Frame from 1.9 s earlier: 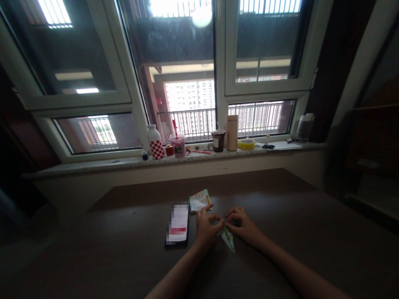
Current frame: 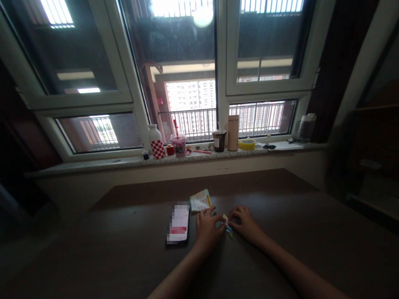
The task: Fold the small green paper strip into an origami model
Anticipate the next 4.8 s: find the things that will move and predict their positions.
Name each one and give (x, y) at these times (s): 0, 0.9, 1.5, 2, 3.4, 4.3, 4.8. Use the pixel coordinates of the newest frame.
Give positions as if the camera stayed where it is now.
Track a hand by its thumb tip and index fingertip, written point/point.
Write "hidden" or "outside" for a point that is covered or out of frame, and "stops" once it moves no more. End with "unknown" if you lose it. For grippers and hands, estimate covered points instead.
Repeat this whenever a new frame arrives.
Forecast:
left hand: (225, 224)/(225, 222) (222, 225)/(224, 221) (226, 230)/(224, 223) (230, 237)/(225, 224) (222, 221)/(224, 219) stops

